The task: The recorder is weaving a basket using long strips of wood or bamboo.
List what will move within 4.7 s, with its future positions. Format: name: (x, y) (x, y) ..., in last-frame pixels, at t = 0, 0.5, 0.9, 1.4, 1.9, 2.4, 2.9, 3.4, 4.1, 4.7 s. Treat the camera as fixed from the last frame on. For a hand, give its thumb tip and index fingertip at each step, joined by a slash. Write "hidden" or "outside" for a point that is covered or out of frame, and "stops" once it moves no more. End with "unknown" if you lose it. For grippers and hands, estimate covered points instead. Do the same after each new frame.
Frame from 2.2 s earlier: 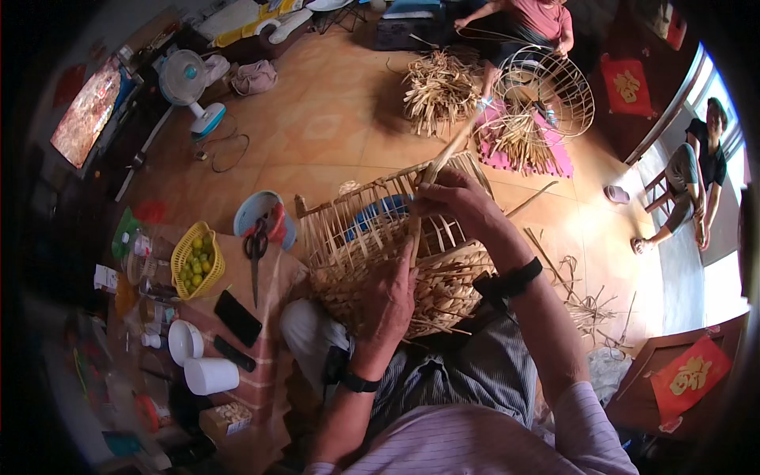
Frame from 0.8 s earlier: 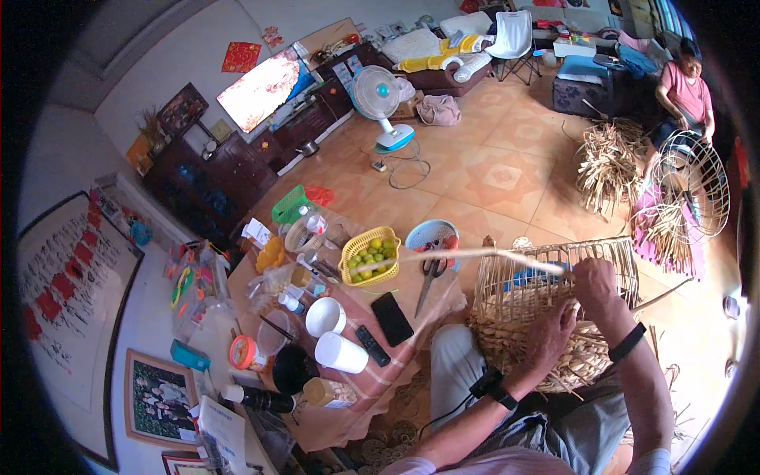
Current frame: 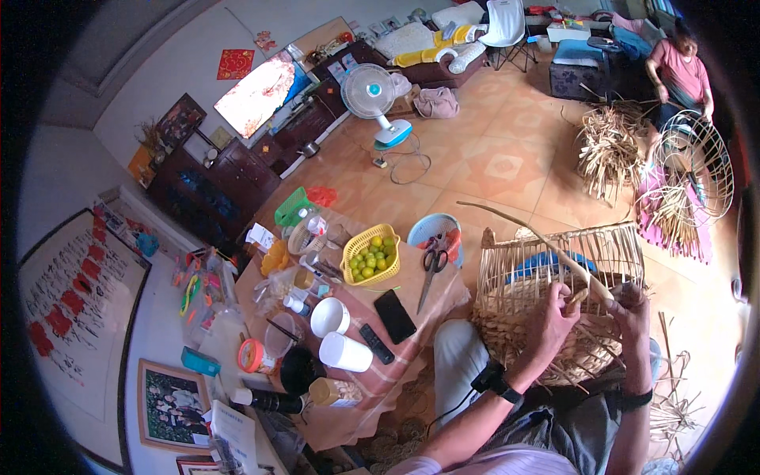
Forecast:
long pale weaving strip: (556, 247) (569, 269) (557, 254) (593, 299) (603, 309) (606, 315) (622, 331) (648, 316) (605, 336) (601, 337)
left hand: (574, 305)/(563, 292) (579, 309)/(566, 298) (575, 312)/(567, 307) (576, 313)/(568, 305) (578, 312)/(570, 307) (575, 310)/(567, 307) (569, 314)/(565, 313) (561, 307)/(556, 306) (563, 313)/(554, 306) (535, 324)/(553, 312)
right hand: (604, 304)/(614, 297) (609, 350)/(617, 341) (589, 328)/(605, 318) (650, 314)/(638, 318) (637, 329)/(633, 339) (632, 357)/(628, 357) (656, 348)/(659, 335) (616, 300)/(619, 300) (606, 310)/(609, 324) (585, 344)/(590, 329)

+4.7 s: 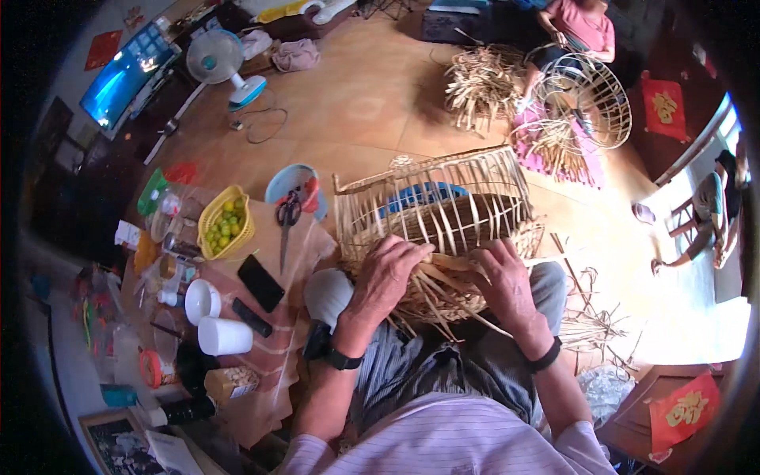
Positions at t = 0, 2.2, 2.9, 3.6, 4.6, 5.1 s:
long pale weaving strip: (493, 265) (490, 281) (537, 291) (507, 266) (506, 270) (545, 282)
brown weaving strips: (445, 297) (462, 245) (475, 269) (489, 218) (491, 223) (473, 204)
left hand: (411, 262)/(429, 246) (414, 267)/(424, 255) (415, 269)/(421, 260) (419, 265)/(416, 255) (430, 264)/(422, 250) (425, 264)/(427, 254)
right hand: (475, 275)/(477, 259) (497, 230)/(486, 241) (505, 273)/(495, 292) (478, 301)/(475, 277) (614, 224)/(582, 204) (439, 234)/(439, 244)

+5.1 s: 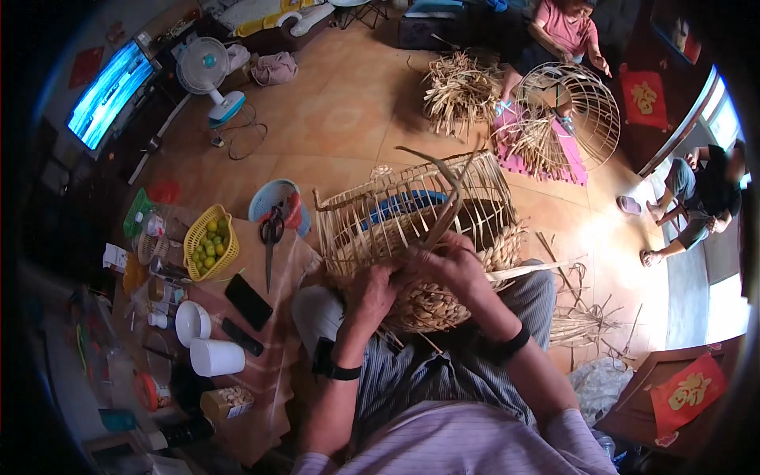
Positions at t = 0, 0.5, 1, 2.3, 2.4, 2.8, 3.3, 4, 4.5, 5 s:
brown weaving strips: (449, 211) (418, 178) (396, 203) (379, 206) (390, 215) (387, 234) (441, 264) (459, 238) (454, 257) (464, 262)
left hand: (406, 275)/(407, 265) (417, 262)/(412, 262) (411, 266)/(410, 254) (421, 254)/(412, 261) (424, 256)/(413, 263) (423, 262)/(412, 260) (396, 269)/(403, 264) (408, 274)/(419, 256) (405, 269)/(424, 258) (389, 256)/(397, 246)
right hand: (416, 244)/(416, 254) (412, 222)/(411, 224) (408, 213)/(417, 214) (449, 246)/(461, 236) (460, 259)/(472, 252) (462, 291)/(471, 276) (444, 273)/(444, 256) (480, 228)/(473, 254) (474, 264)/(458, 278) (535, 263)/(519, 258)

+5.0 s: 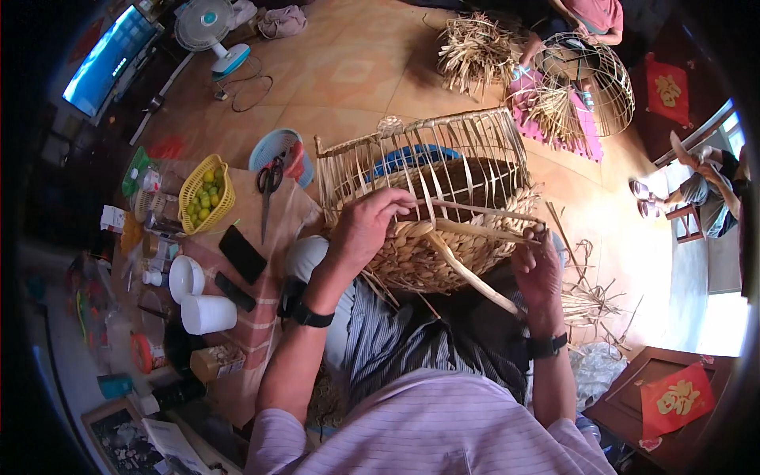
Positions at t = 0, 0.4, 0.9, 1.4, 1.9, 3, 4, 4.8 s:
brown weaving strips: (477, 221) (492, 233) (493, 237) (486, 235) (516, 233) (520, 234) (525, 219) (478, 230)
left hand: (397, 207)/(406, 197) (403, 232)/(404, 215) (413, 227)/(407, 221) (404, 221)/(399, 218) (405, 221)/(401, 213) (408, 240)/(406, 228) (418, 229)/(412, 219) (398, 207)/(415, 198)
right hand: (551, 233)/(534, 225) (578, 240)/(561, 222) (487, 280)/(486, 285) (473, 248)/(473, 240) (438, 216)/(444, 211) (436, 221)/(441, 205) (461, 225)/(458, 211) (471, 227)/(490, 234)

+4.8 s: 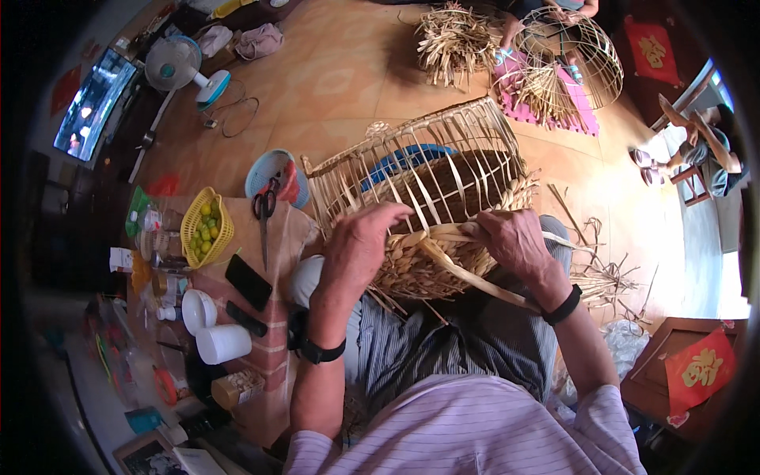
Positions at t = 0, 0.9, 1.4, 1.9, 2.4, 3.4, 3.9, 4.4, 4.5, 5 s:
long pale weaving strip: (484, 286) (484, 286) (513, 267) (538, 285) (520, 183) (368, 90) (354, 150) (349, 148) (369, 157) (416, 176)
brown weaving strips: (475, 229) (476, 219) (484, 218) (484, 219) hidden hidden hidden hidden hidden (474, 268)
left hand: (388, 219)/(405, 207) (403, 239)/(424, 221) (402, 236)/(424, 220) (433, 257)/(433, 221) (427, 238)/(424, 228) (436, 225)/(428, 200) (449, 216)/(443, 213) (432, 209)/(425, 208) (433, 208)/(422, 206) (444, 221)/(425, 199)
right hand: (467, 228)/(488, 232) (488, 238)/(503, 221) (488, 271)/(500, 266) (596, 286)/(575, 279) (487, 286)/(492, 213) (416, 169)/(416, 168) (428, 166)/(416, 154) (452, 179)/(454, 161) (468, 193)/(478, 172) (494, 252)/(506, 240)

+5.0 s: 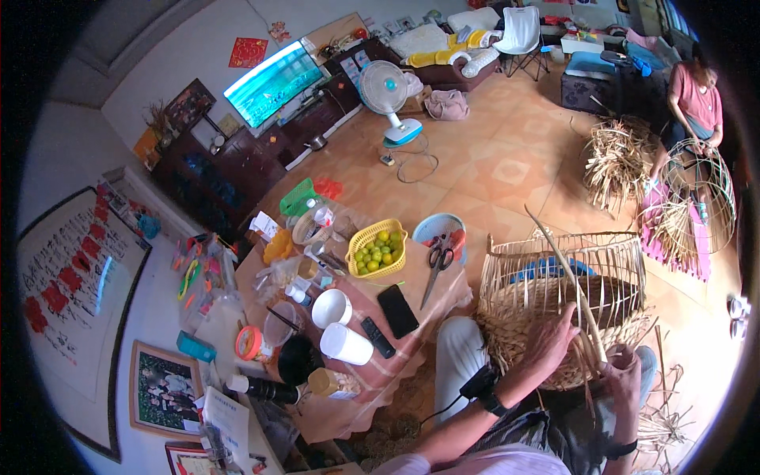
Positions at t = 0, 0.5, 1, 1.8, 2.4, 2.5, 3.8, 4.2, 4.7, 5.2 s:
long pale weaving strip: (577, 285) (600, 304) (609, 316) (645, 343) (663, 343) stops
brown weaving strips: (587, 362) (587, 362) (587, 362) (586, 353) (607, 350) (606, 340) (634, 317) (628, 347) (585, 375) (583, 367)
left hand: (576, 328)/(568, 305) (574, 334)/(571, 323) (547, 335)/(567, 319) (562, 328)/(578, 322) (575, 342)/(582, 321) (578, 339)/(584, 320) (567, 350)/(576, 318) (570, 348)/(577, 319) (573, 339)/(583, 322) (554, 339)/(571, 329)
right hand: (601, 364)/(612, 357) (628, 342)/(623, 349) (623, 352)/(611, 368) (575, 380)/(583, 374) (637, 380)/(626, 382) (659, 386)/(655, 382) (586, 297)/(592, 297) (589, 318)/(592, 306) (587, 324)/(587, 317) (586, 326)/(587, 317)

